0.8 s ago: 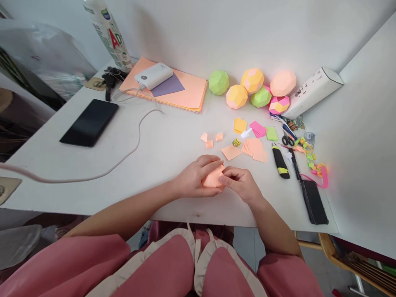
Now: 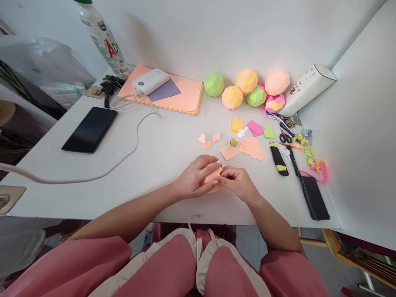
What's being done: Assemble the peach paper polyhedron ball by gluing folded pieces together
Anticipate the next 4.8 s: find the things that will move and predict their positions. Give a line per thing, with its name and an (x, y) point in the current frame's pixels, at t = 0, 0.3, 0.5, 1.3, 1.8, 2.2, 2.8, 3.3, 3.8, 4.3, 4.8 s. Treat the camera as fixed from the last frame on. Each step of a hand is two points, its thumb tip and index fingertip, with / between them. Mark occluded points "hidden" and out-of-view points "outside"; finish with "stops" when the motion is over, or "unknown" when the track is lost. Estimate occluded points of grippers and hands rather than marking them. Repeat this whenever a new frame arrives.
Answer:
left hand: (216, 181)/(224, 166) (213, 177)/(222, 166) (210, 171)/(219, 162) (216, 174)/(217, 167) (216, 178)/(211, 172) (214, 179)/(212, 172) (217, 191)/(217, 154) (218, 189)/(218, 157) (218, 190)/(223, 160) (219, 191)/(224, 164) (220, 189)/(221, 159)
right hand: (214, 178)/(222, 185) (221, 170)/(220, 180) (220, 180)/(220, 174) (217, 186)/(218, 177) (211, 190)/(217, 190) (211, 190)/(216, 190) (220, 172)/(221, 177) (219, 172)/(219, 177) (218, 172)/(218, 178) (218, 171)/(217, 176) (219, 171)/(216, 175)

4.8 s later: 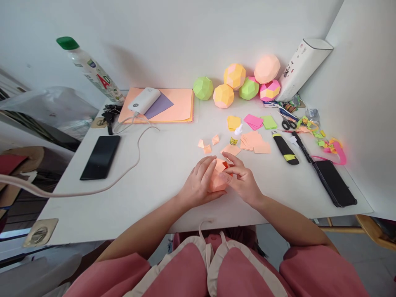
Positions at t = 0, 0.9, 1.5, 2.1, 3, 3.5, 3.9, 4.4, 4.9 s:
left hand: (227, 191)/(218, 161) (226, 193)/(217, 159) (227, 191)/(218, 160) (227, 190)/(220, 161) (228, 192)/(219, 161) (221, 187)/(213, 157) (221, 186)/(224, 164) (220, 185)/(226, 170) (220, 184)/(225, 171)
right hand: (220, 173)/(219, 178) (226, 164)/(221, 176) (217, 175)/(223, 183) (216, 173)/(222, 183) (218, 171)/(226, 185) (224, 176)/(223, 177) (223, 176)/(226, 181) stops

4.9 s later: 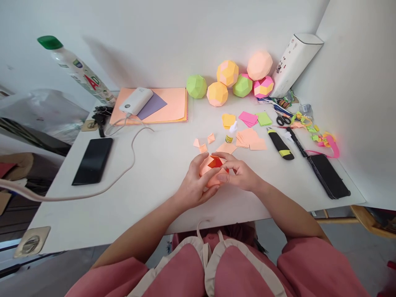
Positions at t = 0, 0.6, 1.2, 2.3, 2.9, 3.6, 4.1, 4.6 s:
unfinished peach paper polyhedron ball: (213, 172) (215, 171) (210, 165) stops
left hand: (216, 182)/(220, 169) (219, 184)/(222, 164) (218, 182)/(199, 156) (179, 144)/(174, 153) (166, 142)/(158, 154) (169, 139)/(163, 153) (179, 140)/(179, 147) (195, 147)/(204, 139)
right hand: (216, 176)/(220, 181) (216, 174)/(215, 174) (233, 158)/(226, 159) (231, 148)/(229, 155) (226, 153)/(229, 155) (229, 151)/(230, 150) (227, 151)/(225, 149) (225, 151)/(223, 150)

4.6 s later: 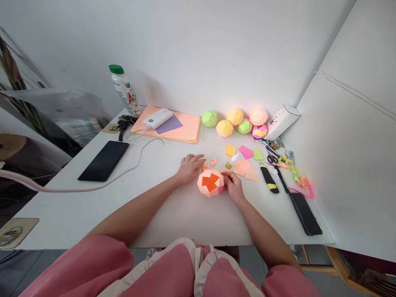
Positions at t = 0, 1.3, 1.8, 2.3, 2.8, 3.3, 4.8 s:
small folded peach paper piece: hidden (194, 161) (194, 160) (195, 158) (200, 158) (208, 177) (211, 192)
white glue bottle with yellow label: (231, 162) (231, 162) (231, 162) (231, 162) (236, 148) (255, 164) (245, 172)
left hand: (197, 167)/(206, 162) (194, 164)/(196, 160) (194, 165)/(195, 158) (197, 160)/(195, 155) (204, 161)/(200, 162) (211, 172)/(208, 178) (215, 186)/(213, 193)
right hand: (223, 176)/(221, 175) (223, 177)/(221, 176) (223, 177)/(221, 177) (234, 170)/(234, 167) (229, 151)/(232, 145) (249, 174)/(263, 156) (235, 183)/(245, 159)

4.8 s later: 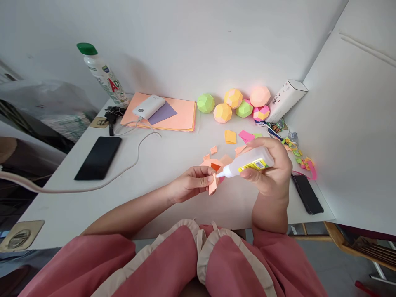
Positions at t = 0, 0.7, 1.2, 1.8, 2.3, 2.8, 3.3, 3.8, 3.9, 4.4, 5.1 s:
small folded peach paper piece: (213, 184) (213, 184) (214, 186) (219, 191) stops
white glue bottle with yellow label: (249, 163) (248, 165) (249, 169) (247, 170) (245, 169) (245, 165) (244, 166) (243, 167) (242, 165) (244, 167) (243, 169)
left hand: (216, 178)/(214, 185) (217, 178)/(214, 185) (216, 180)/(215, 187) (219, 189)/(219, 192) stops
right hand: (237, 177)/(248, 148) (236, 177)/(247, 152) (231, 191)/(249, 146) (234, 188)/(241, 164) (235, 182)/(240, 149) (239, 175)/(244, 142) (236, 174)/(241, 146) (236, 175)/(241, 147) (235, 175)/(240, 147) (235, 174)/(240, 148) (234, 176)/(237, 150)

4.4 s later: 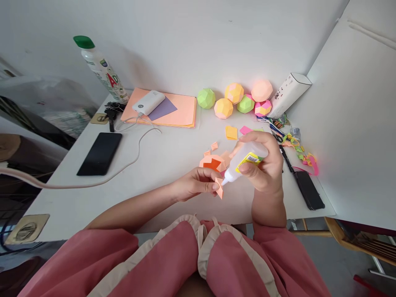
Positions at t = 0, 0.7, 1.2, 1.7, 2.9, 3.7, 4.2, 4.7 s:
white glue bottle with yellow label: (245, 161) (244, 163) (241, 158) (243, 162) (238, 152) stops
right hand: (236, 168)/(241, 141) (235, 170)/(238, 143) (232, 168)/(236, 142) (233, 168)/(236, 143) (232, 146)/(234, 139) stops

